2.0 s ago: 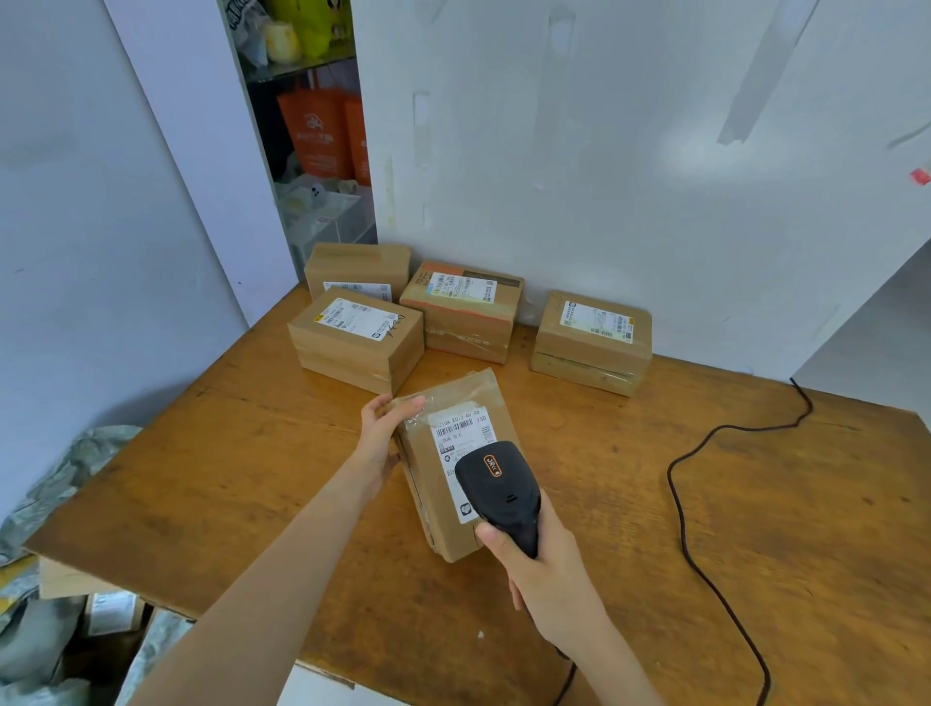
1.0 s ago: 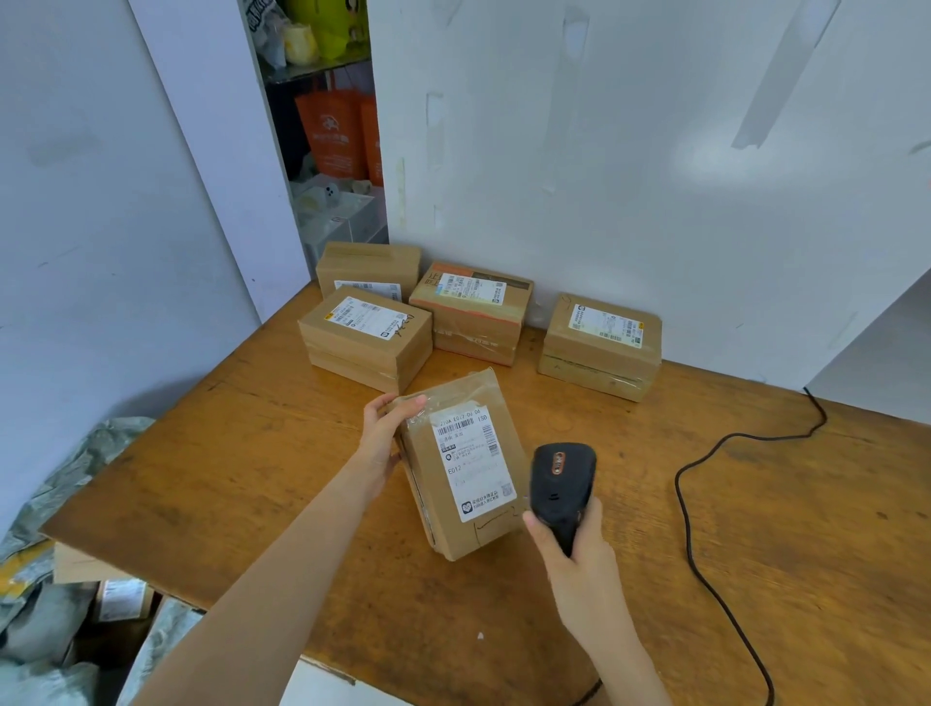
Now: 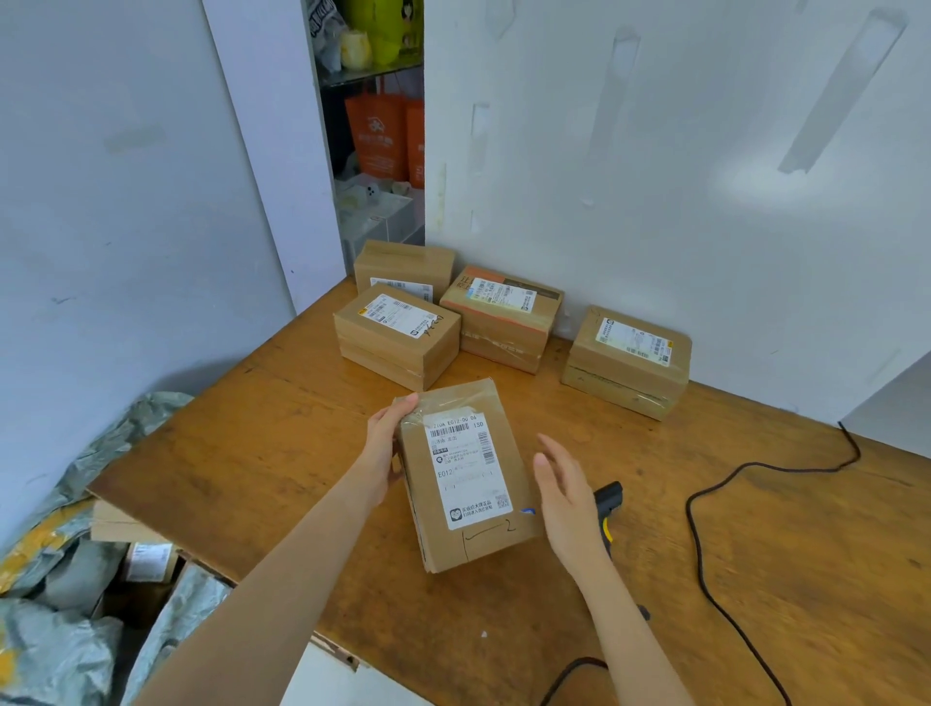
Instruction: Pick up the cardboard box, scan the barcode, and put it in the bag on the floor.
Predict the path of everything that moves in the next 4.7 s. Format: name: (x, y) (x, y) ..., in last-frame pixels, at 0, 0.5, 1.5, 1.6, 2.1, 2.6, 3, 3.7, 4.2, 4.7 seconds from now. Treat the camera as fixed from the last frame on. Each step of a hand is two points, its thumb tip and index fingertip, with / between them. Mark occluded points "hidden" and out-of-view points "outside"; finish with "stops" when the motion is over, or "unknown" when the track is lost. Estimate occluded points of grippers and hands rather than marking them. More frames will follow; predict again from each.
taped cardboard box with white label: (465, 473) (384, 462) (115, 491) (128, 465) (194, 449) stops
cardboard box with yellow-cornered label and handwritten digits: (397, 335) (397, 335) (397, 335) (397, 335) (397, 335) (397, 335) (397, 335) (401, 342) (412, 352) (463, 409)
left hand: (417, 397)/(409, 406) (284, 390)/(309, 420) outside outside outside (73, 408)/(97, 410) (251, 377)/(254, 365) (344, 334)/(347, 308) (361, 314)/(359, 318) (415, 337)/(417, 335)
right hand: (536, 453)/(539, 429) (384, 435)/(393, 402) outside outside (29, 401)/(42, 399) (101, 393)/(110, 388) (278, 367)/(285, 352) (413, 353)/(426, 324) (400, 349)/(434, 321) (427, 415)/(477, 398)

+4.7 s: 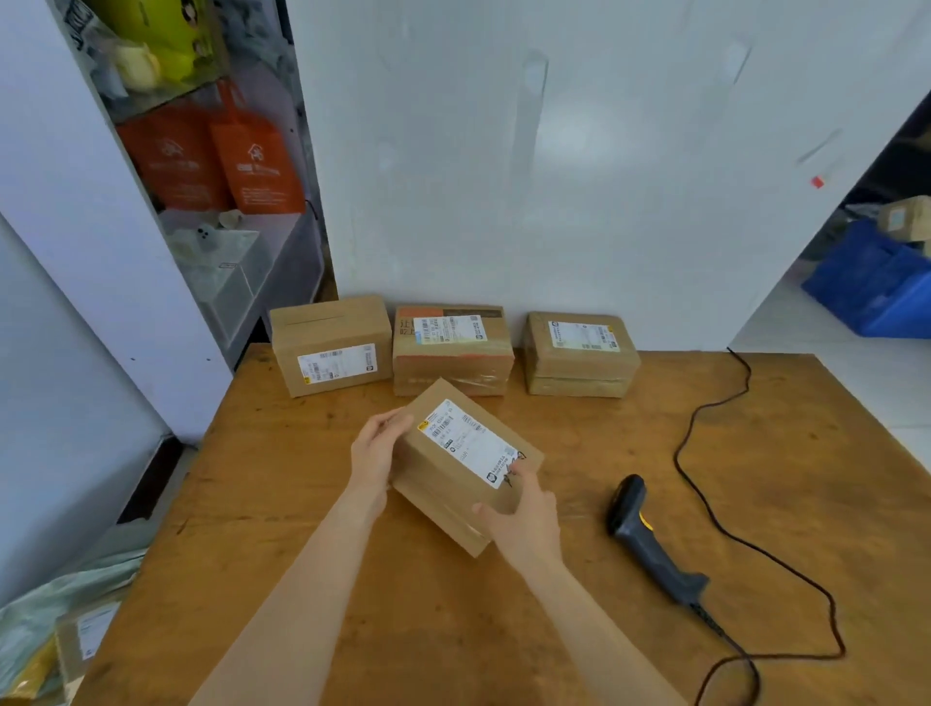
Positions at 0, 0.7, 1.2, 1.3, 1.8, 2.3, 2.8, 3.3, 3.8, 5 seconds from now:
cardboard box with yellow-cornered label and handwritten digits: (465, 463) (518, 472) (539, 506) (538, 497) (556, 500) (562, 497) (505, 508) (484, 523) (315, 577) outside
black corded barcode scanner: (649, 543) (656, 538) (650, 504) (667, 501) (646, 527) (651, 528) (625, 518) stops
left hand: (413, 417)/(410, 413) (478, 428)/(444, 415) (506, 459)/(462, 428) (505, 454)/(463, 425) (519, 452)/(494, 430) (531, 451)/(499, 428) (453, 462)/(421, 455) (424, 482)/(417, 489) (262, 568)/(246, 577) outside
right hand: (473, 500)/(508, 459) (628, 559)/(656, 515) (627, 520)/(634, 514) (636, 514)/(642, 513) (628, 548)/(608, 526) (641, 556)/(620, 508) (616, 534)/(633, 503) (575, 505)/(563, 472) (358, 551)/(355, 500) outside

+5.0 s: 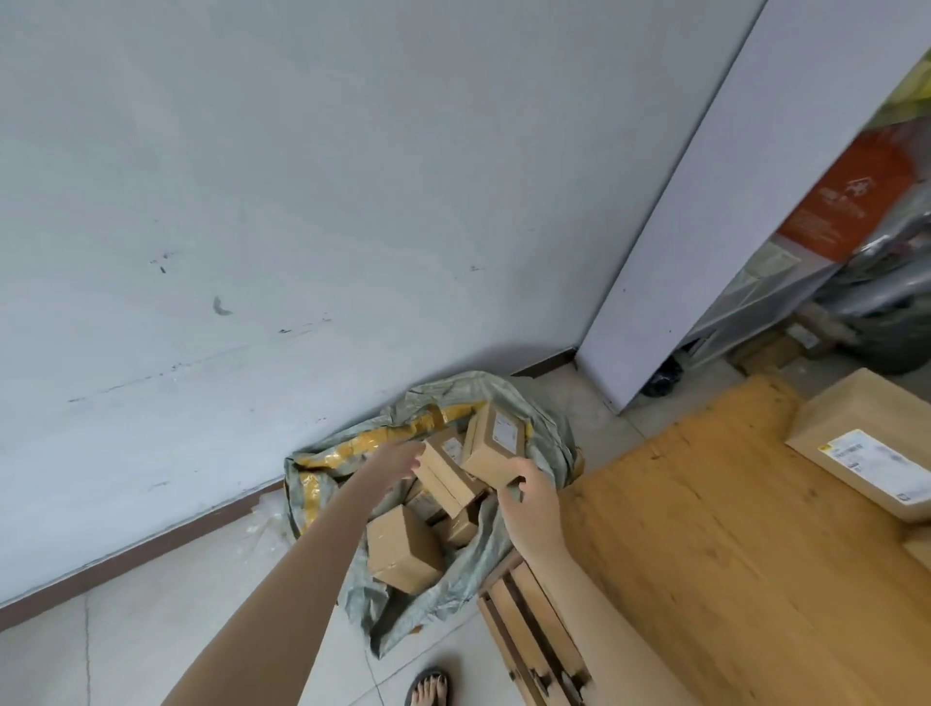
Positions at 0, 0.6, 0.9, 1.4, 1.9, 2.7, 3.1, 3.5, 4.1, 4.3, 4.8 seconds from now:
left hand: (421, 444)/(423, 456) (730, 479)/(725, 491) outside/(906, 537) outside outside outside outside outside outside outside outside
right hand: (501, 485)/(504, 459) (817, 569)/(820, 548) outside outside outside outside outside outside outside outside outside

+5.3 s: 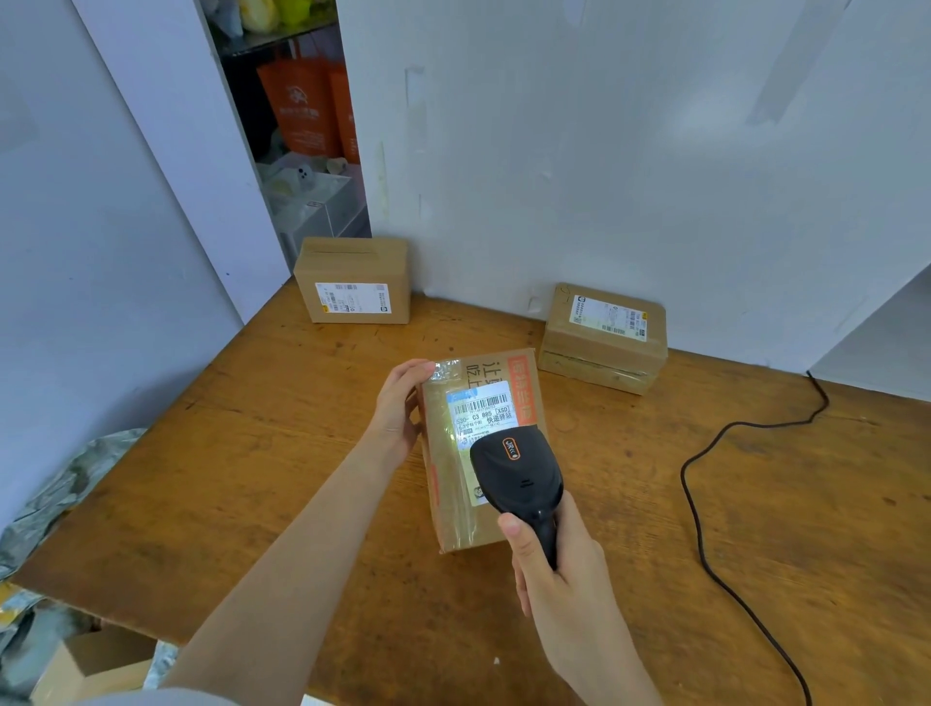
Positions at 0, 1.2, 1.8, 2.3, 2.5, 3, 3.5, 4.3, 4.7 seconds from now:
cardboard box with orange and black print: (483, 448) (465, 451) (446, 452) (361, 439) (253, 434) outside outside outside hidden
black corded barcode scanner: (524, 488) (598, 482) (576, 506) stops
left hand: (437, 366)/(436, 369) (411, 371)/(410, 374) (375, 377)/(380, 387) (277, 373)/(298, 390) (168, 394)/(179, 409) outside outside (171, 395)/(178, 402) (425, 352)/(424, 345)
right hand: (503, 522)/(507, 492) (582, 500)/(605, 485) (561, 519)/(592, 499) (408, 432)/(415, 402) (295, 422)/(308, 389) outside outside (243, 383)/(249, 387) (486, 355)/(491, 354)

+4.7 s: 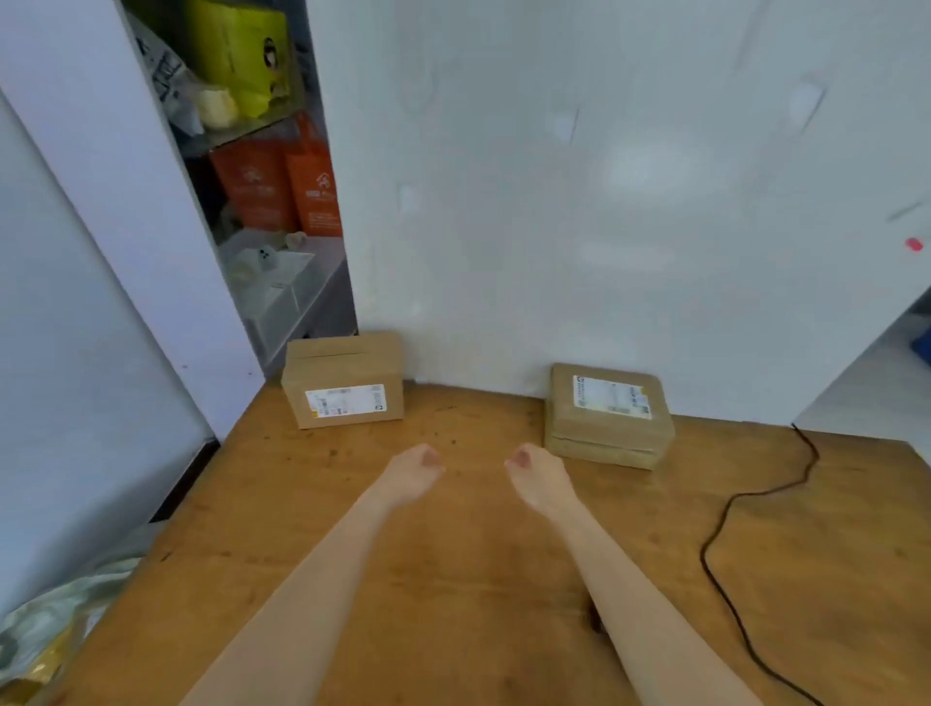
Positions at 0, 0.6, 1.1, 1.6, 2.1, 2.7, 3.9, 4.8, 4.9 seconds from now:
cardboard box marked 1-5: (608, 415) (605, 409) (523, 486) (509, 598) (527, 588) (522, 559) (531, 550) (444, 566) (425, 566)
black corded barcode scanner: (595, 614) (595, 614) (595, 614) (595, 614) (595, 614) (627, 615) (606, 649) (595, 604) (594, 606)
left hand: (443, 465)/(437, 452) (581, 419)/(555, 403) (505, 488)/(467, 478) (495, 600)/(473, 576) (505, 601)/(469, 541) (508, 585)/(471, 518) (521, 573)/(476, 514) (418, 578)/(377, 540) (396, 580)/(356, 547)
right hand: (508, 460)/(509, 456) (641, 418)/(669, 409) (566, 443)/(580, 432) (520, 503)/(525, 504) (557, 514)/(557, 493) (605, 632)/(637, 603) outside/(596, 641) (584, 638)/(618, 600) (567, 620)/(590, 565)

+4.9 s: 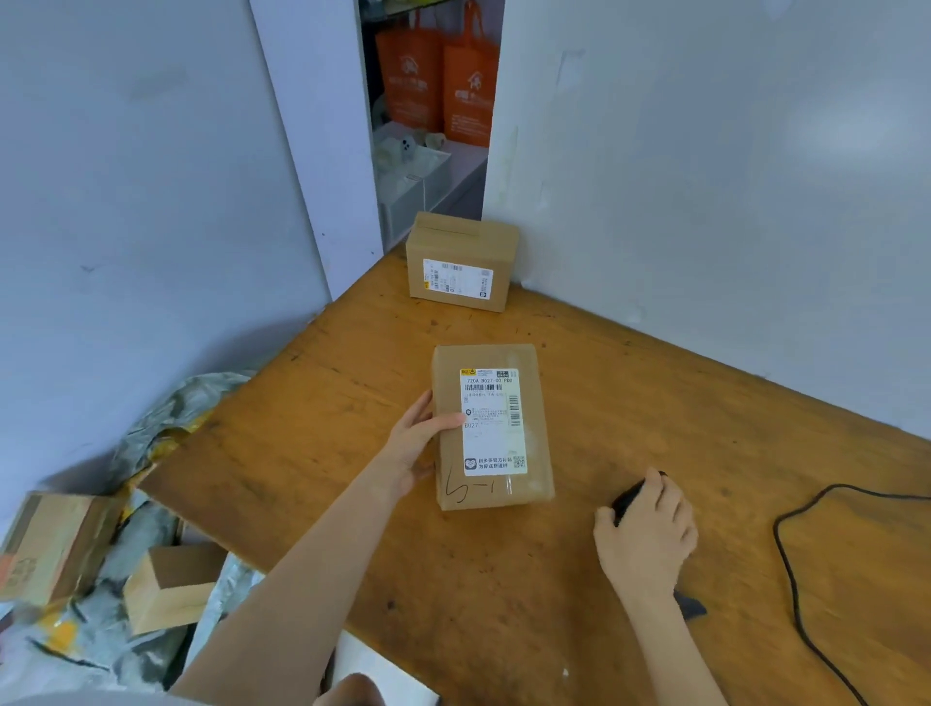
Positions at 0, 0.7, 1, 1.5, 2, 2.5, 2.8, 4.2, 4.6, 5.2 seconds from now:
cardboard box marked 1-5: (492, 425) (161, 385) (10, 381) outside outside hidden hidden hidden hidden hidden
plain cardboard box with side label: (461, 262) (461, 262) (461, 262) (461, 262) (461, 262) (461, 262) (461, 262) (481, 321) (512, 368) (528, 449)
black corded barcode scanner: (637, 518) hidden hidden hidden hidden (649, 502) stops
left hand: (467, 419)/(437, 391) (116, 376)/(115, 383) outside outside outside/(4, 478) (222, 358)/(228, 363) (403, 313)/(397, 298) (439, 280)/(435, 257) (492, 276)/(509, 289) (547, 358)/(530, 372)
right hand: (609, 510)/(648, 475) (172, 393)/(190, 348) (6, 381)/(25, 342) (51, 394)/(71, 369) (86, 407)/(103, 389) (292, 341)/(303, 329) (461, 315)/(468, 305) (510, 291)/(533, 280) (560, 358)/(576, 364) (596, 467)/(591, 478)

